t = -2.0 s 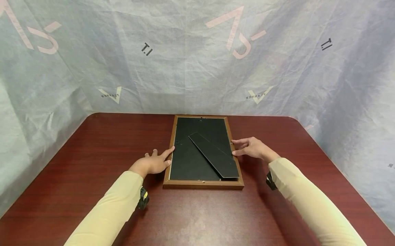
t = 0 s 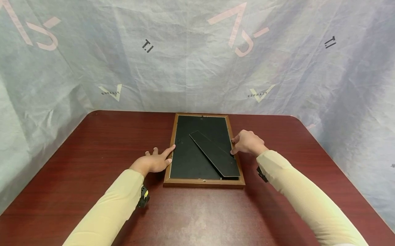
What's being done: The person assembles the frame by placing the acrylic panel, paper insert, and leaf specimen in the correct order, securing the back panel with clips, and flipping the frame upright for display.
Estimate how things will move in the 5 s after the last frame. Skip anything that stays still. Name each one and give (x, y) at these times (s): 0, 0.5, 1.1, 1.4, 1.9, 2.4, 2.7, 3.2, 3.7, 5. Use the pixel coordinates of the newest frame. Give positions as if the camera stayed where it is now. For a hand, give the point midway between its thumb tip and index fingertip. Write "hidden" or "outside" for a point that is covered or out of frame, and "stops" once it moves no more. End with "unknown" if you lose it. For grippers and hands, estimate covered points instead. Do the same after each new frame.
right hand: (234, 148) (234, 147) (234, 145) (234, 143) (232, 133) (228, 132) (228, 132) (227, 132) (227, 134) (222, 129)

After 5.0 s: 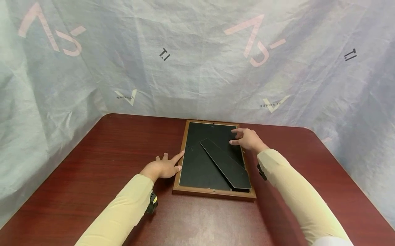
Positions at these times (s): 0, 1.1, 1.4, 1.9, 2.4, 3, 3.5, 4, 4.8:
right hand: (233, 137) (217, 128) (215, 126) (215, 128) (215, 128) (214, 129) (214, 129) (217, 130) (201, 134)

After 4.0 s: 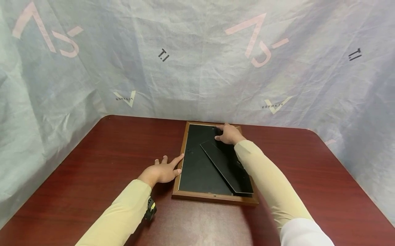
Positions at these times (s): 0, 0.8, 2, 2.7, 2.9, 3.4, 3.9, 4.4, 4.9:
right hand: (218, 132) (201, 135) (192, 136) stops

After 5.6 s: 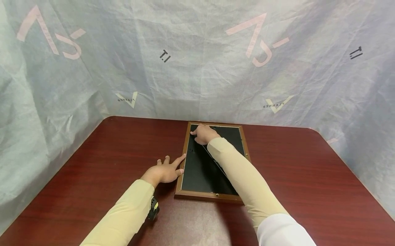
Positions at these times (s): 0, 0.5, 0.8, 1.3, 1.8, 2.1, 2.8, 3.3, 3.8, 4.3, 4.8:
right hand: (195, 136) (195, 138) (197, 140) (198, 150) (196, 159) (195, 165) (203, 157) (198, 157) (197, 157) (199, 154) (200, 154)

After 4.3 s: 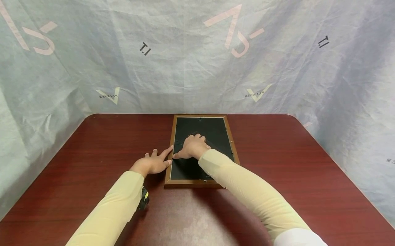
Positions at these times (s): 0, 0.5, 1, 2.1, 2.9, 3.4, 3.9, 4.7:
wooden picture frame with black backing: (203, 148) (203, 148) (203, 148) (203, 148) (202, 149) (202, 148) (202, 149) (206, 137)
left hand: (174, 154) (174, 154) (174, 154) (174, 154) (173, 145) (178, 150) (175, 149) (176, 137)
right hand: (185, 146) (186, 146) (193, 148) (218, 143) (230, 140) (229, 141) (229, 141) (236, 130)

